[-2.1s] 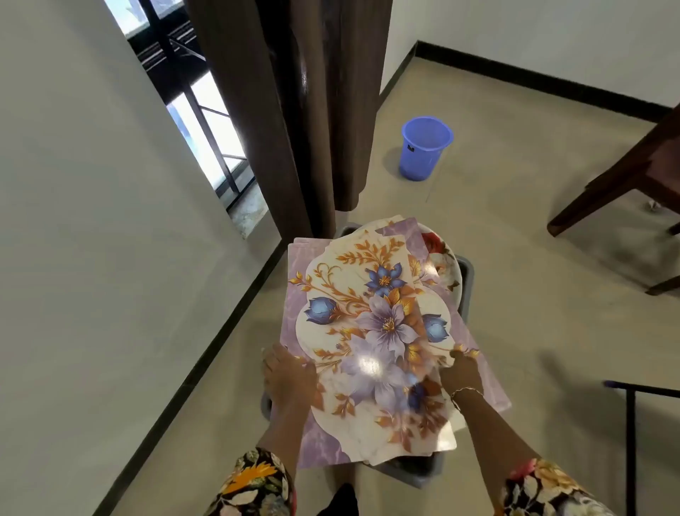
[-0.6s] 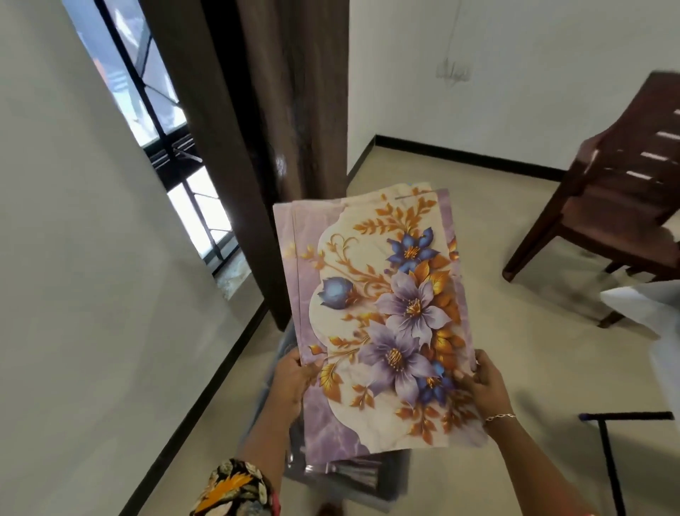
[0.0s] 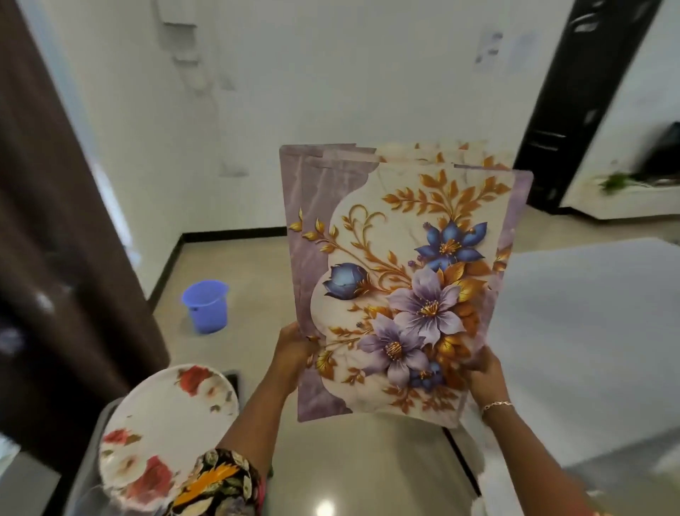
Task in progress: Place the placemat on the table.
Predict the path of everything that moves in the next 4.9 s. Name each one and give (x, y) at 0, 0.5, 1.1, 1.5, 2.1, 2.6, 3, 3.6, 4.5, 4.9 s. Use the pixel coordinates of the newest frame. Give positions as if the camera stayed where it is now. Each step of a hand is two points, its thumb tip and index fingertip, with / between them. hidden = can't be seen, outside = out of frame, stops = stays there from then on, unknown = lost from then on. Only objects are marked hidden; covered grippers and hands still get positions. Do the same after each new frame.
purple floral placemat: (402, 293) (526, 289) (523, 320) (465, 305) (446, 356) (465, 383) (458, 382) (458, 380) (522, 327) (605, 326)
left hand: (320, 352)/(325, 336) (500, 331)/(505, 315) (518, 298)/(521, 293) (504, 300)/(499, 302) (550, 370)/(525, 367) (561, 428)/(533, 427) (535, 418)/(510, 420) (539, 417)/(511, 420) (601, 345)/(609, 333) (662, 318)/(659, 310)
right hand: (449, 365)/(452, 340) (646, 369)/(651, 355) (620, 375)/(623, 358) outside/(634, 323) (677, 330)/(634, 319) (632, 345)/(623, 337) (636, 361)/(637, 357) (655, 346)/(653, 340) outside outside

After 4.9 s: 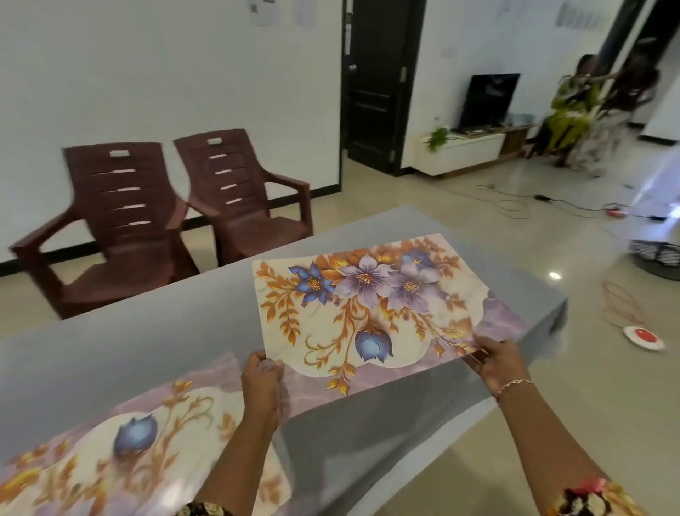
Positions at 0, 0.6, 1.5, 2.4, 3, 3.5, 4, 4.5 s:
purple floral placemat: (372, 314) (396, 337) (367, 339) (395, 312) stops
purple floral placemat: (143, 457) (143, 457) (143, 457) (143, 457) (143, 457) outside stops
left hand: (279, 367)/(276, 354) (355, 338)/(351, 333) (382, 374)/(369, 365) (341, 430)/(329, 417) outside/(175, 513) outside/(173, 502) (210, 508)/(197, 497) outside/(192, 497)
right hand: (473, 336)/(477, 331) (494, 326)/(496, 316) (498, 320)/(509, 328) (412, 344)/(424, 354) (267, 421)/(268, 427) (237, 401)/(228, 419) (265, 404)/(257, 409) (266, 410)/(260, 416)

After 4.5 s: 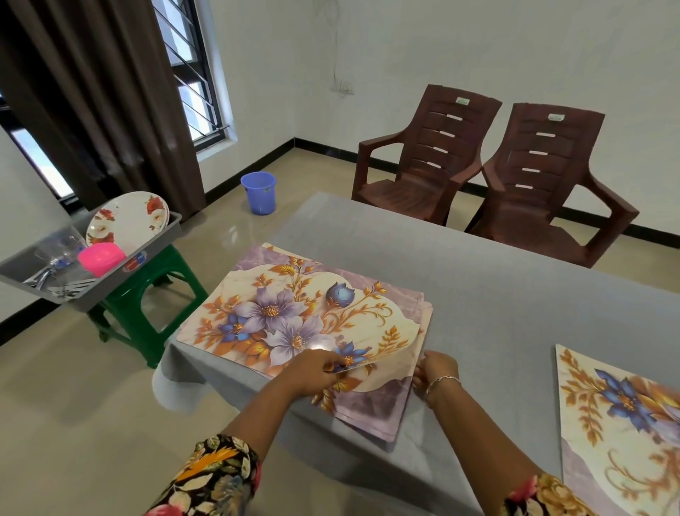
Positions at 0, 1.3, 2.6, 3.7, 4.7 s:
purple floral placemat: (304, 317) (306, 325) outside (231, 151) (389, 144)
left hand: (337, 373)/(348, 361) (337, 392)/(348, 366) outside (204, 161)/(207, 154) (382, 143)/(386, 140)
right hand: (426, 366)/(420, 364) (390, 360)/(386, 353) (114, 276)/(144, 272) (246, 179)/(267, 192) (355, 155)/(375, 184)

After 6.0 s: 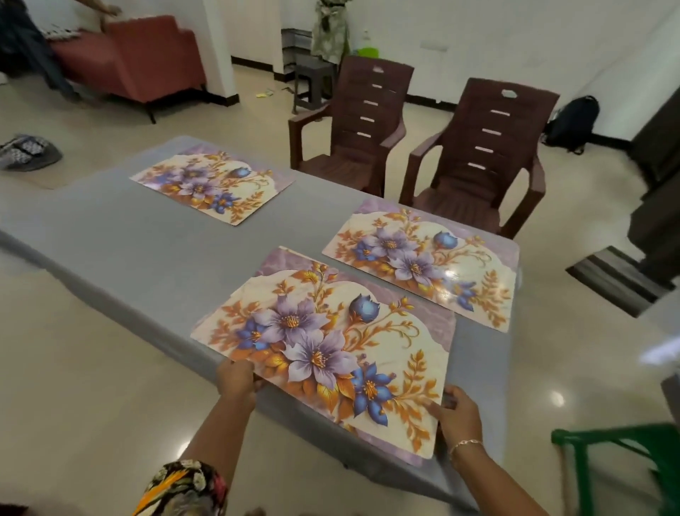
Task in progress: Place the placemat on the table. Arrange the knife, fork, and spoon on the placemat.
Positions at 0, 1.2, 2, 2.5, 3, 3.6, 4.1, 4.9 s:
purple floral placemat: (331, 343) (246, 301) (85, 225) (69, 214) (69, 214) (63, 205) (63, 205) hidden
left hand: (251, 369)/(251, 352) (172, 321)/(170, 315) (23, 252)/(18, 245) (24, 241)/(23, 235) (32, 235)/(33, 246) (137, 249)/(131, 248) (291, 410)/(291, 413) outside
right hand: (420, 401)/(429, 394) (341, 360)/(347, 349) (162, 263)/(174, 256) (138, 256)/(147, 251) (136, 258)/(153, 256) (168, 309)/(170, 299) outside outside

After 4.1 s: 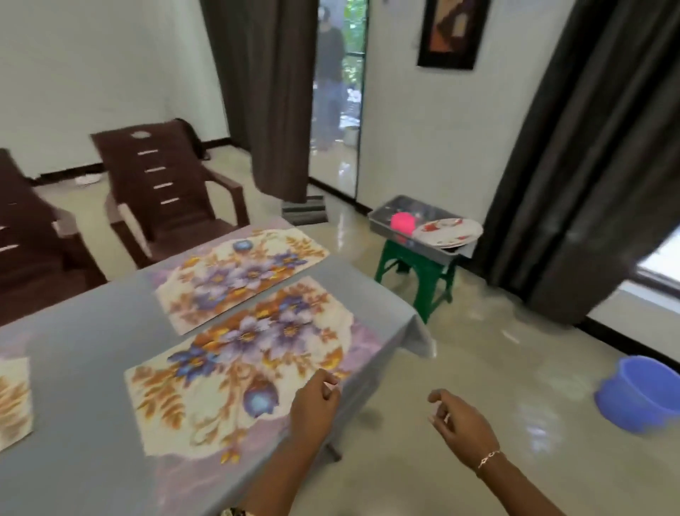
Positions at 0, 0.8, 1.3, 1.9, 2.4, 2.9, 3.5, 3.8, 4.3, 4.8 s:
left hand: (332, 395)/(338, 389) (432, 244)/(435, 244) (419, 214)/(422, 213) (380, 195)/(379, 197) (381, 187)/(382, 186) (387, 196)/(387, 199) (388, 202)/(387, 208) (388, 200)/(387, 206) (389, 204)/(388, 208) (385, 208)/(386, 208)
right hand: (430, 420)/(424, 402) (491, 264)/(489, 259) (467, 212)/(463, 211) (410, 197)/(408, 197) (411, 193)/(409, 192) (407, 200)/(405, 201) (383, 224)/(398, 224) (382, 224)/(393, 226) (393, 228)/(396, 231) (392, 226)/(394, 230)

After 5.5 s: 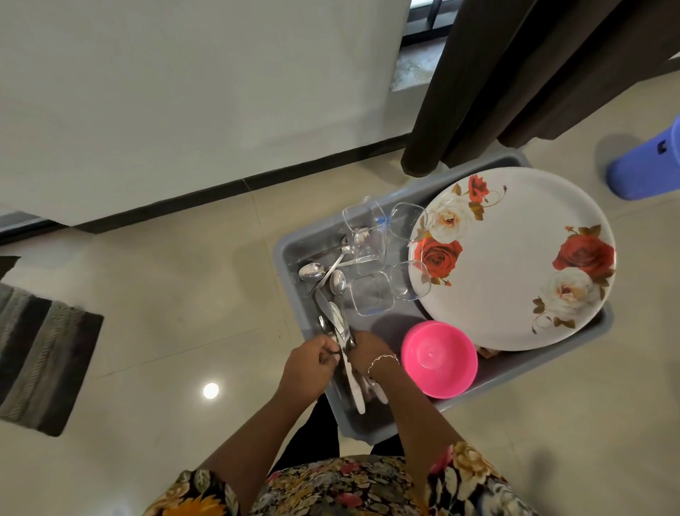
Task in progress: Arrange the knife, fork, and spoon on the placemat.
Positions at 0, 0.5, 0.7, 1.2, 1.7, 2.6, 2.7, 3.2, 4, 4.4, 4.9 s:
bunch of steel table knives: (348, 356) (378, 394) (391, 403) outside outside outside outside outside outside hidden hidden
left hand: (334, 357)/(338, 353) (334, 375)/(339, 383) (391, 398)/(390, 405) outside unknown
right hand: (348, 347)/(348, 344) (373, 392)/(389, 403) (386, 410)/(392, 430) outside unknown

